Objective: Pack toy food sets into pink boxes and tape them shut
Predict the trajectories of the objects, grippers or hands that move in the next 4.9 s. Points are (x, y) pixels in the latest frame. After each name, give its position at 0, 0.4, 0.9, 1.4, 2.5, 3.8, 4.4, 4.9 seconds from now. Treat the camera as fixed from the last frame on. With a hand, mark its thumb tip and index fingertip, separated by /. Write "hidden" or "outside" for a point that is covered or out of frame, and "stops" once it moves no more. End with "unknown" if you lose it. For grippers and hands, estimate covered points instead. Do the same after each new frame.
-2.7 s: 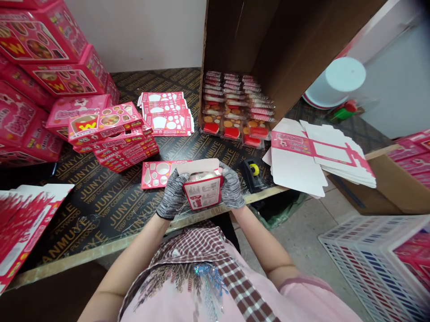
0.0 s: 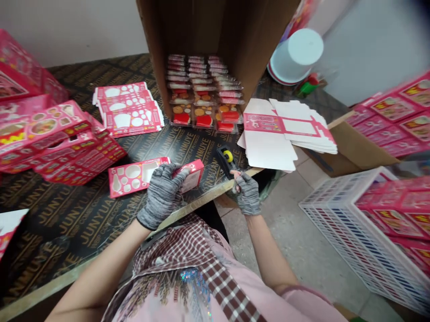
small pink toy box with windows: (189, 176) (189, 176) (184, 174) (191, 173) (191, 176) (192, 174) (171, 180) (150, 192)
left hand: (179, 178)/(187, 169) (180, 182)/(188, 171) (181, 166)/(178, 162) (173, 190)/(163, 170) (183, 176)/(190, 168) (190, 175)/(190, 171) (149, 191)/(149, 173) (125, 206)/(125, 183)

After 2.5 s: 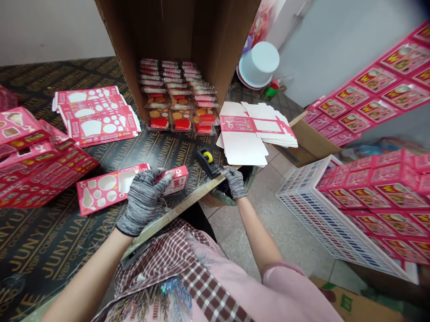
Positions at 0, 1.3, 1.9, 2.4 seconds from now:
small pink toy box with windows: (173, 181) (173, 178) (151, 187) (129, 202)
left hand: (164, 181)/(171, 173) (171, 180)/(171, 176) (126, 202)/(126, 183) (98, 222)/(98, 196)
right hand: (221, 170)/(221, 169) (183, 178)/(187, 188) (170, 187)/(164, 178) (156, 175)/(160, 160)

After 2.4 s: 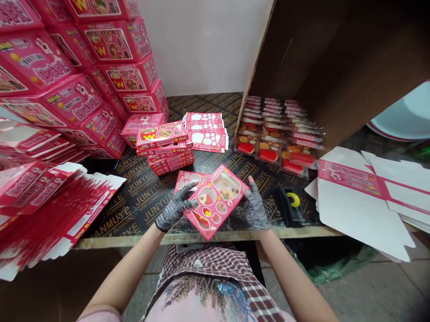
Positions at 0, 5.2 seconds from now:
small pink toy box with windows: (214, 200) (162, 132)
large pink carton with white interior: (376, 191) (226, 186)
right hand: (241, 190)/(244, 178) (204, 190)/(212, 195)

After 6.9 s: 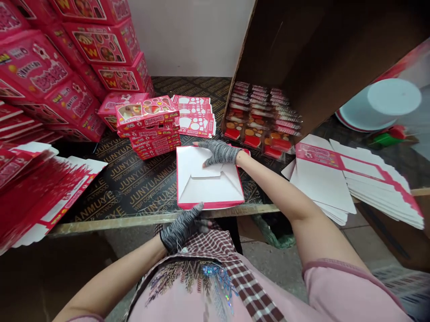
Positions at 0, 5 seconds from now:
large pink carton with white interior: (209, 178) (224, 154)
bunch of four small pink boxes: (148, 119) (163, 181)
left hand: (206, 209)/(209, 217) (146, 191)/(143, 168)
right hand: (203, 168)/(192, 145) (175, 200)/(160, 163)

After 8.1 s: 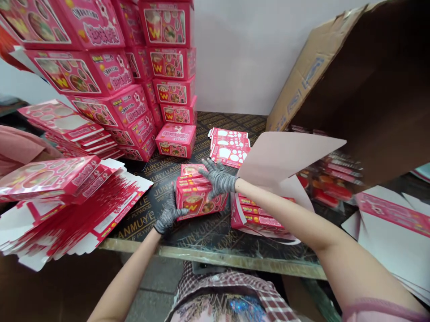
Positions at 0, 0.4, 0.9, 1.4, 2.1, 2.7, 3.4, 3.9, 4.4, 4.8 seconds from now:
large pink carton with white interior: (267, 201) (267, 201) (267, 201) (268, 229) (269, 224) (269, 224) (254, 214) (259, 223) (255, 220) (259, 218)
bunch of four small pink boxes: (200, 194) (202, 199) (265, 148) (295, 172) (267, 205) (256, 201) (249, 201) hidden hidden hidden
left hand: (191, 207)/(179, 182) (192, 203)/(193, 190) (217, 179)/(213, 168) (242, 244)/(261, 210) (257, 234)/(262, 188) (247, 204)/(246, 179) (230, 203)/(221, 193) (233, 194)/(232, 192) (236, 255)/(242, 245) (242, 249)/(244, 245)
right hand: (207, 202)/(195, 167) (206, 215)/(187, 185) (283, 185)/(267, 156) (322, 203)/(337, 148) (260, 217)/(251, 183) (260, 198)/(255, 177) (261, 198)/(270, 187) (281, 200)/(267, 198) (282, 267)/(274, 239) (292, 252)/(282, 243)

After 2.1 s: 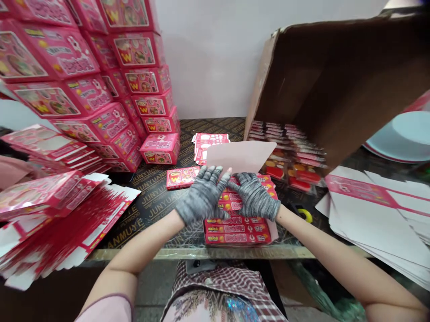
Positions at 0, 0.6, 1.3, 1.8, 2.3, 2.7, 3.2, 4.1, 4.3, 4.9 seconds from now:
large pink carton with white interior: (239, 215) (239, 215) (231, 208) (233, 215) (231, 213) (233, 210) (234, 209) (240, 210) (239, 210) (230, 212)
bunch of four small pink boxes: (236, 197) (230, 196) (227, 197) hidden hidden hidden hidden hidden hidden hidden
left hand: (228, 223)/(228, 182) (221, 199)/(219, 177) (208, 202)/(203, 194) (210, 193)/(210, 191) (216, 248)/(221, 237) (220, 241)/(222, 237) (223, 241)/(228, 236) (221, 242)/(224, 235) (219, 245)/(223, 241) (240, 245)/(249, 243)
right hand: (232, 208)/(221, 180) (232, 193)/(226, 174) (238, 193)/(247, 182) (251, 192)/(243, 192) (258, 252)/(251, 229) (264, 236)/(256, 230) (267, 235)/(259, 229) (276, 229)/(267, 222) (277, 235)/(266, 229) (259, 249)/(252, 243)

